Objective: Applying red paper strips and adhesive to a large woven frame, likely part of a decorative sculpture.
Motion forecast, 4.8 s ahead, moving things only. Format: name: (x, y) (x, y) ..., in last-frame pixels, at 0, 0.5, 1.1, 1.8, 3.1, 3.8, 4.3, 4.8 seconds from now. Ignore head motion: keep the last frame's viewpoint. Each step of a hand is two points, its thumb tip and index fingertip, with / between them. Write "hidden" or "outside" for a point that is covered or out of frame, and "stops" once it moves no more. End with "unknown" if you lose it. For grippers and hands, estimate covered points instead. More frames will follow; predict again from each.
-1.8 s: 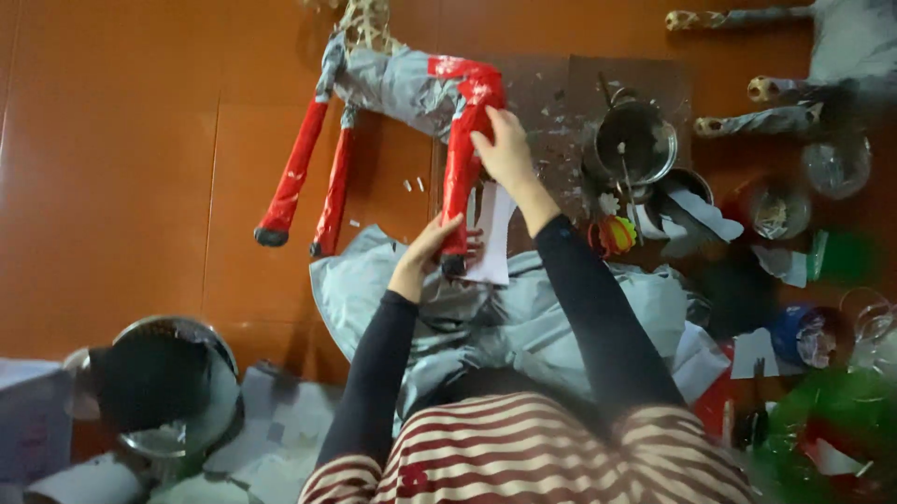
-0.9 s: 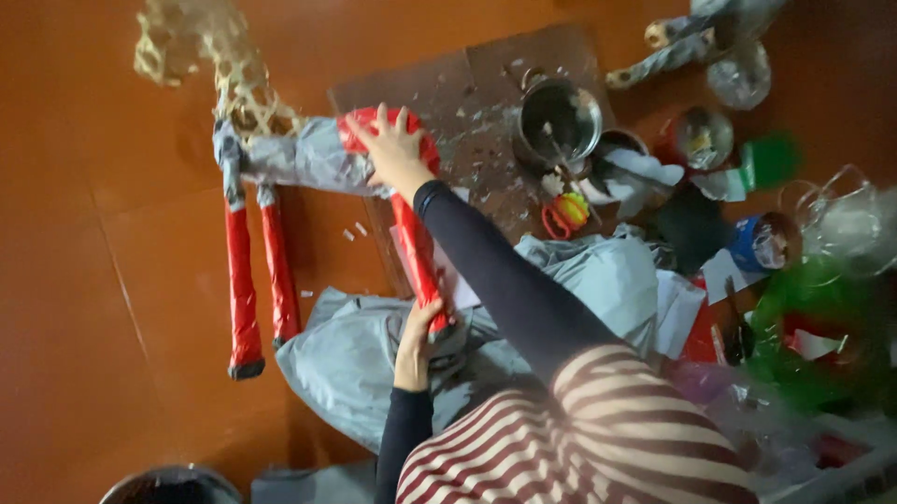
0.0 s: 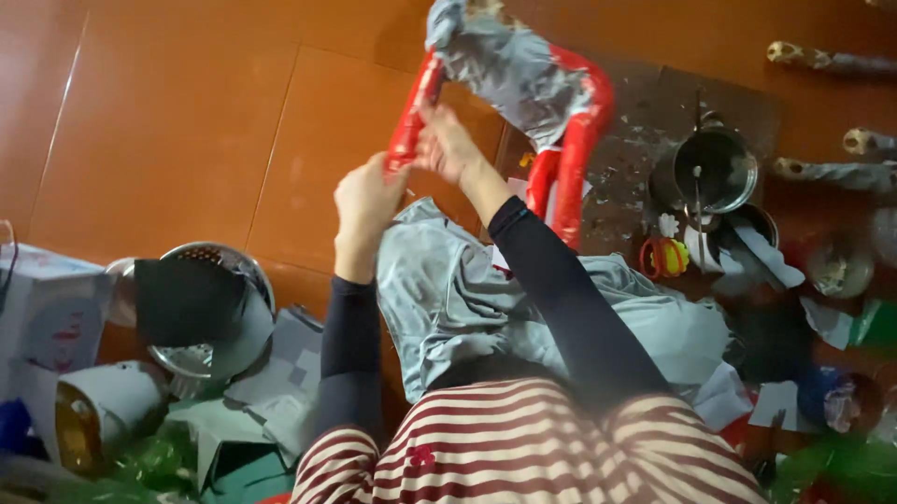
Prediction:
woven bamboo horse frame with red legs: (505, 77) hidden (340, 47) (304, 62) (312, 200) stops
thin glue applicator stick: (698, 203) (698, 203) (698, 203) (698, 203) (680, 189) (678, 207) (528, 204) (510, 255)
red paper strip with white back: (537, 234) (537, 234) (537, 234) (537, 234) (509, 225) (487, 196) (497, 201) (497, 199)
left hand: (402, 165)/(385, 163) (370, 141)/(348, 109) (366, 167)/(348, 151) (361, 172)/(319, 146) (497, 260)/(478, 247) (487, 230)/(483, 223) (497, 235)/(492, 232) (494, 243)/(497, 243)
right hand: (419, 112)/(426, 110) (465, 135)/(464, 52) (440, 145)/(436, 136) (449, 175)/(457, 140) (672, 215)/(683, 193) (690, 221)/(687, 212) (550, 228)/(544, 215) (532, 287)/(527, 273)

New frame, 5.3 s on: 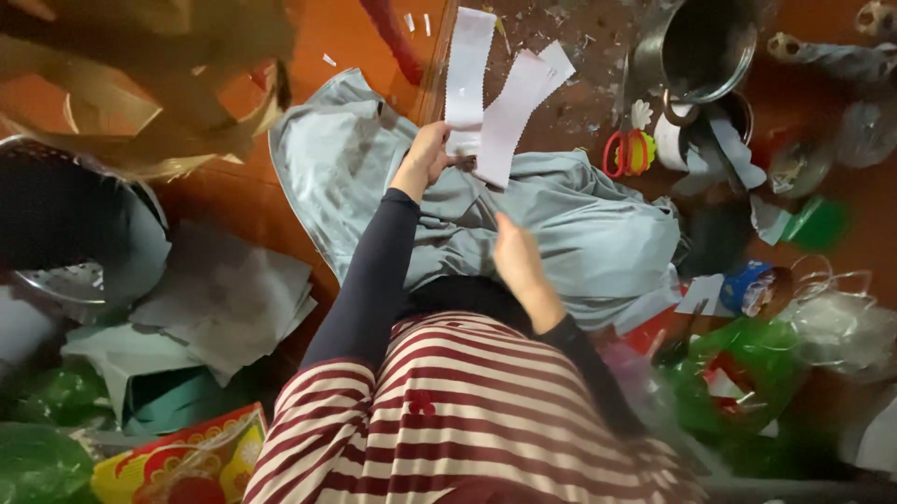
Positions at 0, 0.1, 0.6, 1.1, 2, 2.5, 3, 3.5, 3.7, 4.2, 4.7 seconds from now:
thin glue applicator stick: (491, 203) (541, 180) (700, 117) (700, 117) (700, 117) (700, 117) (700, 117) (700, 117) (700, 117) (700, 117) (678, 121)
red paper strip with white back: (467, 81) (463, 77) (500, 116) (380, 72) outside hidden hidden hidden hidden outside outside
red paper strip with white back: (510, 116) (510, 116) (510, 116) (510, 116) (510, 116) (510, 116) (510, 116) (510, 116) (510, 116) (504, 121) (483, 97)
left hand: (452, 123)/(463, 122) (450, 119)/(464, 118) (466, 115)/(482, 124) (353, 113)/(345, 86) outside outside outside outside (164, 12)/outside (478, 162)/(458, 132) (458, 143)/(449, 141)
right hand: (510, 221)/(506, 209) (548, 210)/(546, 197) (532, 140)/(538, 118) (467, 59)/(458, 48) outside outside outside outside (448, 45)/(449, 3) (585, 119)/(591, 100) (659, 152)/(667, 135)

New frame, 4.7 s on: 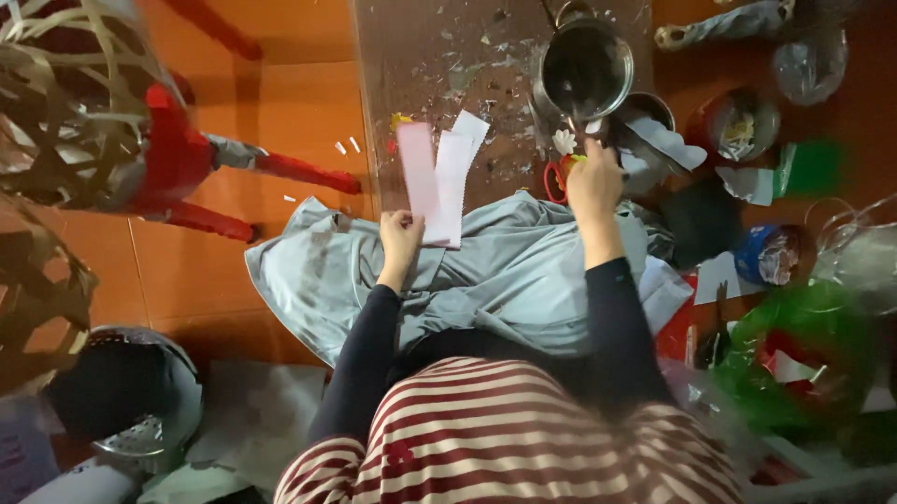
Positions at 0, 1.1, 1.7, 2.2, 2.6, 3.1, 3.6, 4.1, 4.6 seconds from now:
thin glue applicator stick: (579, 129) (560, 144) (548, 145) (553, 146) (548, 147) (486, 187) (409, 178) (446, 235) (533, 204)
red paper strip with white back: (418, 175) (414, 199) (414, 199) (414, 199) (414, 199) (424, 195) (418, 190) (415, 185) (396, 188)
left hand: (420, 216)/(412, 217) outside/(464, 476) outside outside/(519, 484) (424, 248)/(406, 228) (430, 226)/(408, 196) (422, 214)/(424, 216) (427, 215)/(439, 206) (393, 210)/(404, 197)
right hand: (586, 156)/(586, 139) (559, 158)/(558, 152) (552, 164)/(550, 157) (565, 166)/(552, 168) (560, 166)/(549, 165) (514, 210)/(506, 210) (453, 196)/(440, 185) (489, 254)/(476, 246) (543, 232)/(537, 216)

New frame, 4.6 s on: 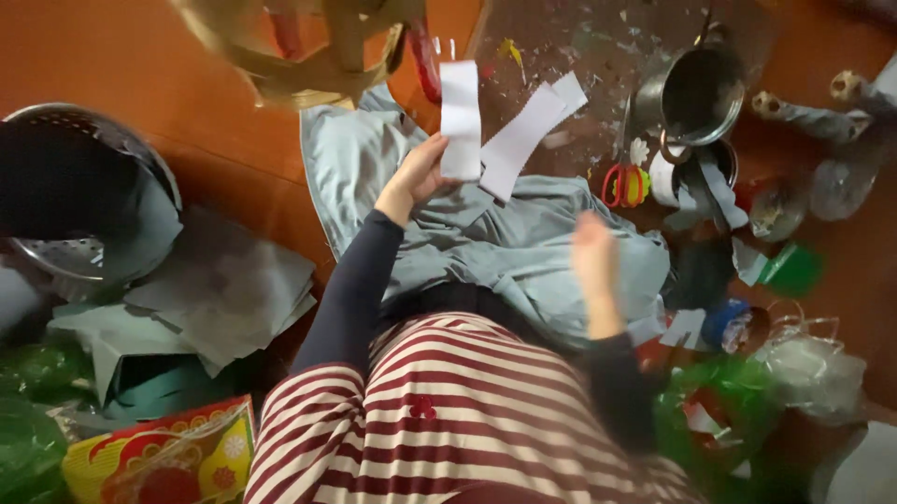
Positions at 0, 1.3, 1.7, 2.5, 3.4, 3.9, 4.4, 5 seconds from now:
thin glue applicator stick: (586, 203) (716, 180) (716, 180) (716, 180) (716, 180) (716, 180) (716, 180) (738, 145)
red paper strip with white back: (460, 119) outside outside outside outside outside hidden hidden
left hand: (444, 139)/(461, 132) (279, 6)/outside outside outside outside outside (449, 160)/(444, 152) (466, 151)/(461, 149)
right hand: (580, 233)/(581, 216) outside outside outside outside outside (477, 167)/(479, 167) (669, 164)/(690, 144)

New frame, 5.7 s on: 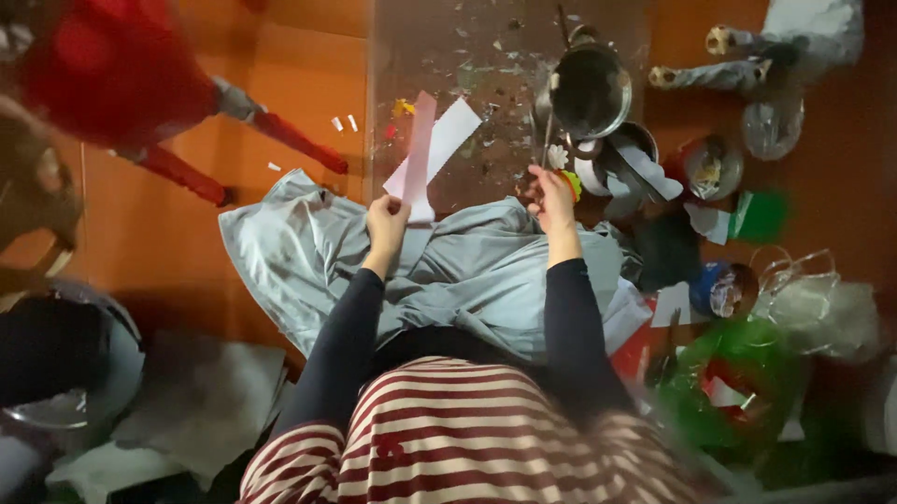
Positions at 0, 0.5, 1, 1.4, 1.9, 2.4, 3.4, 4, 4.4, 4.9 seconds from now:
thin glue applicator stick: (545, 147) (416, 166) (412, 206) (444, 235) (445, 210) (447, 189) (612, 114) stops
red paper strip with white back: (419, 154) (401, 163) (405, 170) (405, 158) (403, 170) (415, 176) (383, 186) (217, 202) outside outside
left hand: (409, 202)/(404, 204) (404, 203)/(399, 194) (420, 206)/(421, 208) (415, 194)/(420, 189) (413, 212)/(424, 209) (418, 228)/(430, 223) (388, 178)/(401, 173) (204, 154)/(192, 135) outside outside
right hand: (546, 166)/(533, 163) (460, 191)/(450, 174) (460, 239)/(448, 220) (480, 269)/(471, 256) (482, 250)/(470, 234) (475, 229)/(465, 206) (409, 182)/(398, 174) (328, 166)/(323, 153) outside outside

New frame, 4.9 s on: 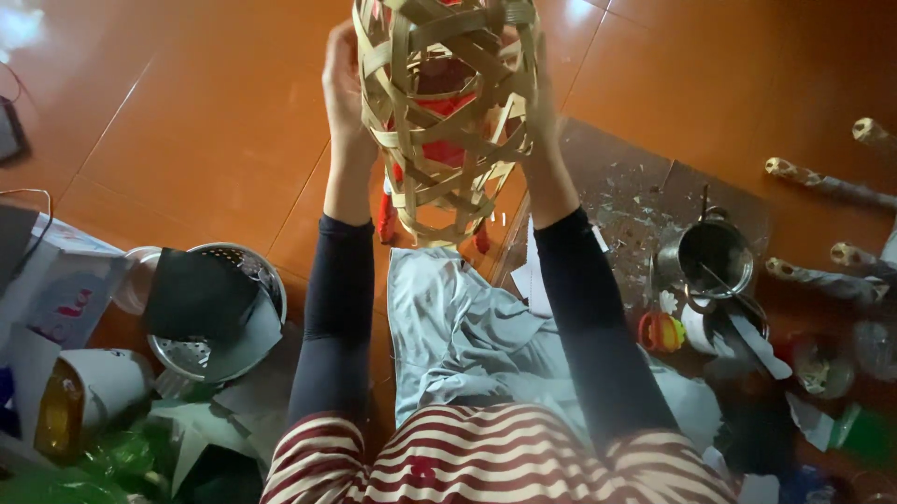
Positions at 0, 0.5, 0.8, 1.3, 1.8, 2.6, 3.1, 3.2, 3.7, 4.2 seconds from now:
thin glue applicator stick: (726, 287) (726, 287) (726, 287) (726, 287) (750, 289) (729, 279) (603, 275) (585, 271) (575, 316) (589, 356)
red paper strip with white back: (538, 273) (538, 273) (538, 273) (538, 273) (602, 261) (635, 268) (588, 269) (582, 269) (564, 269) (583, 273)
left hand: (405, 65)/(384, 29) (349, 160)/(359, 134) (369, 220)/(350, 183) (399, 223)/(399, 228) (562, 318)/(543, 289) (534, 301)/(534, 294) (539, 298)/(542, 294) (538, 301)/(541, 295) (528, 300)/(539, 298) (539, 282)/(551, 278)
right hand: (529, 56)/(527, 35) (497, 132)/(494, 113) (496, 165)/(493, 149) (518, 251)/(516, 239) (732, 318)/(746, 300) (729, 323)/(734, 301) (621, 301)/(614, 293) (600, 298)/(594, 287) (593, 352)/(583, 340) (603, 380)/(598, 367)

